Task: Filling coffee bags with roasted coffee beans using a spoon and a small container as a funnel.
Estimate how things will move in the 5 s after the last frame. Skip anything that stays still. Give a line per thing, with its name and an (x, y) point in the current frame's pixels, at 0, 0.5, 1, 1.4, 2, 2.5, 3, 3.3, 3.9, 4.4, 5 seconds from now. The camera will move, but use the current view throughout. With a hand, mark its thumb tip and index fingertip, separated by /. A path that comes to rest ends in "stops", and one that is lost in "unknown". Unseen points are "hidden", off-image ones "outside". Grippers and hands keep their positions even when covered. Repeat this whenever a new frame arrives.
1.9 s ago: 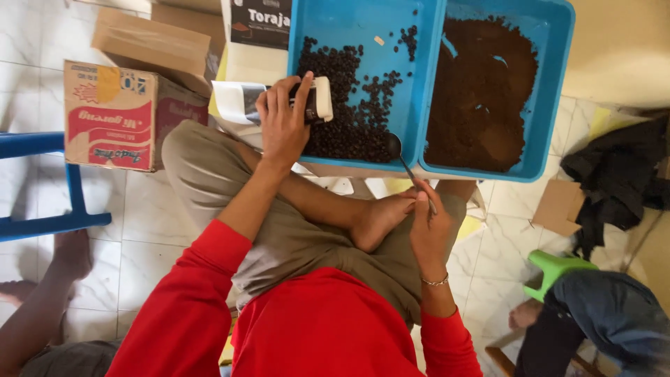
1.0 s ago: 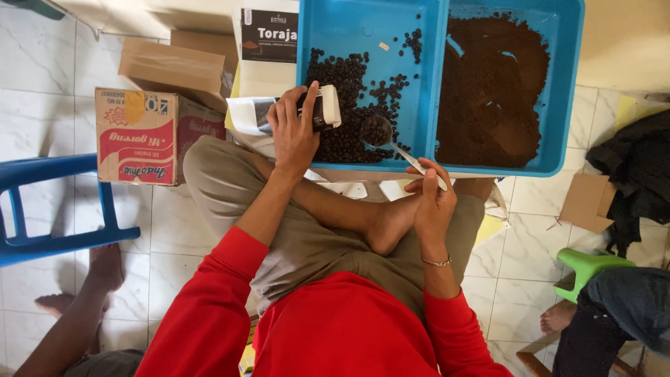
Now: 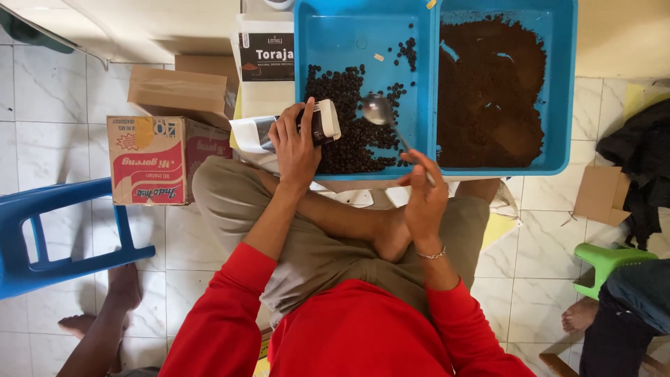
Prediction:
white Toraja coffee pouch with black label: (285, 128) (285, 126) (286, 129) (287, 128) (287, 130) (301, 129) (314, 125) (315, 125) (309, 123) (309, 125) (312, 117)
long metal spoon: (400, 139) (380, 160) (405, 154) (369, 145) (390, 142) (419, 158) (460, 162) (473, 155) (395, 146) (386, 133) (430, 165)
left hand: (308, 124)/(312, 98) (308, 123)/(312, 98) (313, 126)/(313, 100) (313, 126)/(314, 100) (314, 124)/(313, 99) (324, 124)/(332, 100) (327, 133)/(345, 92) (326, 136)/(333, 93) (338, 127)/(314, 94) (337, 126)/(313, 96) (334, 127)/(320, 104)
right hand: (417, 167)/(408, 151) (393, 179)/(385, 165) (424, 172)/(414, 160) (375, 170)/(366, 154) (407, 170)/(397, 156) (423, 175)/(413, 162) (434, 177)/(424, 161) (441, 175)/(429, 157) (386, 153)/(373, 144) (410, 146)/(398, 142) (440, 181)/(432, 173)

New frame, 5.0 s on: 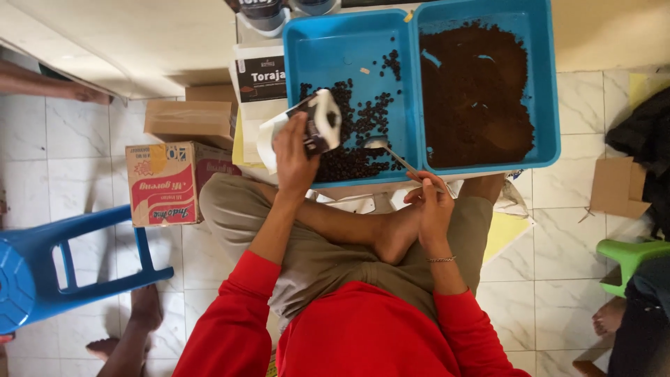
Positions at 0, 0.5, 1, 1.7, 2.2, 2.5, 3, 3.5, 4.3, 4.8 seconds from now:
white Toraja coffee pouch with black label: (300, 129) (247, 122) (324, 145) (363, 173) (359, 193) (359, 192) (358, 190) (357, 191) (360, 186) (361, 184)
long metal spoon: (403, 162) (408, 163) (394, 152) stops
left hand: (323, 137)/(306, 116) (249, 125)/(233, 126) (323, 152)/(312, 152) (342, 158)/(346, 158) (357, 176)/(350, 165) (361, 184)/(349, 158) (356, 180)/(342, 155) (354, 183)/(335, 150) (351, 178)/(333, 148) (356, 181)/(337, 148)
right hand: (429, 181)/(420, 173) (424, 184)/(426, 175) (352, 204)/(386, 160) (361, 193)/(364, 195) (362, 189)/(367, 185) (366, 184)/(368, 187) (366, 179)/(371, 186) (364, 177)/(367, 186) stops

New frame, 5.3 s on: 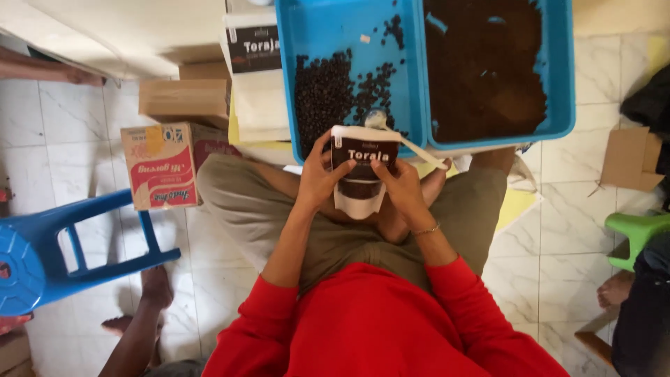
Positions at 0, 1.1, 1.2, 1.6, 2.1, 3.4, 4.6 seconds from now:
white Toraja coffee pouch with black label: (363, 169) (367, 156) (371, 156) (358, 167) (352, 164) (358, 174) (332, 186)
long metal spoon: (408, 145) (408, 145) (408, 145) (408, 145) (408, 145) (408, 145) (428, 150)
left hand: (353, 165)/(332, 135) (367, 177)/(325, 135) (384, 202)/(334, 142) (375, 201)/(333, 145) (354, 189)/(324, 140) (362, 212)/(342, 153) (363, 190)/(309, 160)
right hand: (368, 162)/(372, 176) (362, 170)/(364, 181) (372, 168)/(371, 187) (356, 177)/(353, 184) (366, 172)/(362, 147) (352, 172)/(372, 174) (454, 183)/(462, 172)

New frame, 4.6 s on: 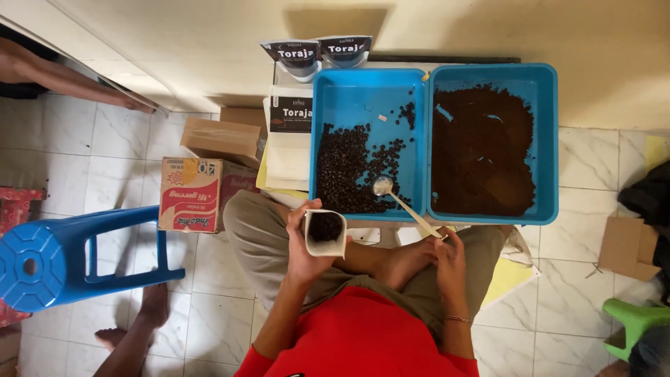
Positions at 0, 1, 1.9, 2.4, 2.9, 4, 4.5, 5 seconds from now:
white Toraja coffee pouch with black label: (325, 232) (286, 204) (284, 189) (321, 191) (328, 190) (310, 191) (315, 186) (301, 202)
long metal spoon: (409, 210) (350, 178) (349, 165) (403, 165) (376, 197) (381, 175) (330, 178) (374, 155)
left hand: (351, 238)/(306, 209) (325, 220)/(287, 190) (302, 214)/(275, 169) (326, 219)/(310, 170) (339, 211)/(315, 167) (318, 213)/(295, 169) (326, 208)/(297, 169) (324, 215)/(280, 184)
right hand: (439, 239)/(448, 228) (375, 175)/(371, 168) (396, 178)/(387, 175) (445, 184)/(430, 180) (377, 220)/(366, 215) (433, 187)/(420, 183) (369, 218)/(361, 211) (404, 177)/(396, 173)

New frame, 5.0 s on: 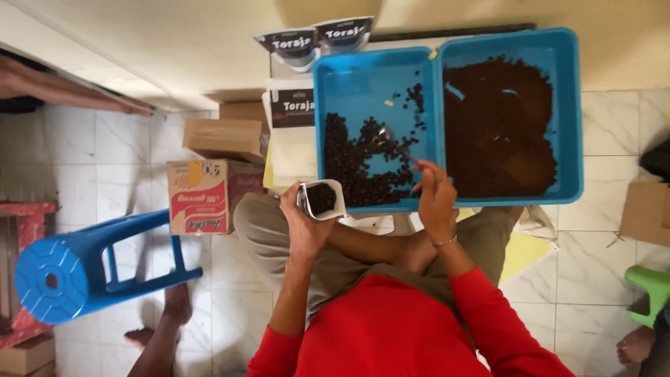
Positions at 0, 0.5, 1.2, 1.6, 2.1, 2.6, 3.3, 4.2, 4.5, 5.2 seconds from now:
white Toraja coffee pouch with black label: (320, 201) (326, 193) (337, 182) (325, 203) (327, 195) (344, 182) (332, 193) (347, 186) (338, 187) (321, 195)
long metal spoon: (404, 155) (410, 177) (387, 188) (399, 140) (394, 173) (415, 182) (406, 181) (405, 242) (393, 227) (392, 209)
left hand: (344, 212)/(299, 184) (332, 212)/(307, 174) (346, 203)/(317, 165) (345, 210)/(299, 184) (348, 211)/(306, 182) (350, 208)/(329, 164) (346, 207)/(310, 174) (351, 207)/(329, 162) (347, 205)/(317, 168) (345, 206)/(296, 178)
right hand: (428, 171)/(418, 166) (449, 181)/(434, 178) (415, 217)/(402, 203) (416, 153)/(406, 148) (427, 179)/(415, 174) (440, 198)/(428, 193) (426, 188)/(417, 183) (426, 222)/(408, 218) (428, 227)/(407, 215) (410, 206)/(402, 201)

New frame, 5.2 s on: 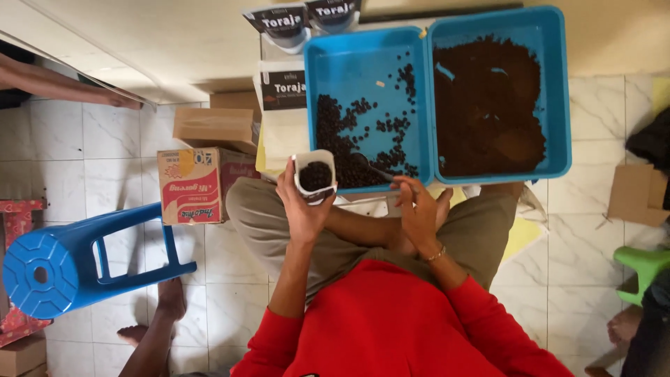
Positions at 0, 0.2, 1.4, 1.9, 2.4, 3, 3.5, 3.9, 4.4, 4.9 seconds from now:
white Toraja coffee pouch with black label: (314, 176) (326, 169) (314, 193) (337, 186) (391, 186) (379, 196) (367, 184) (372, 184) (370, 176) (370, 185)
long metal spoon: (383, 175) (397, 162) (413, 162) (408, 169) stops
left hand: (338, 187)/(289, 158) (338, 189)/(305, 154) (343, 193)/(301, 176) (366, 198)/(315, 169) (399, 218)/(364, 160) (374, 180)/(371, 180) (346, 163)/(347, 157) (343, 168)/(345, 167) (356, 159)/(354, 163) (348, 168)/(348, 172)
right hand: (402, 185)/(394, 181) (426, 173)/(415, 169) (446, 172)/(435, 166) (453, 191)/(459, 180) (396, 184)/(400, 178) (384, 185)/(391, 175) (363, 181)/(376, 168) (386, 166)/(400, 163) (385, 164)/(376, 177) (386, 168)/(377, 185)

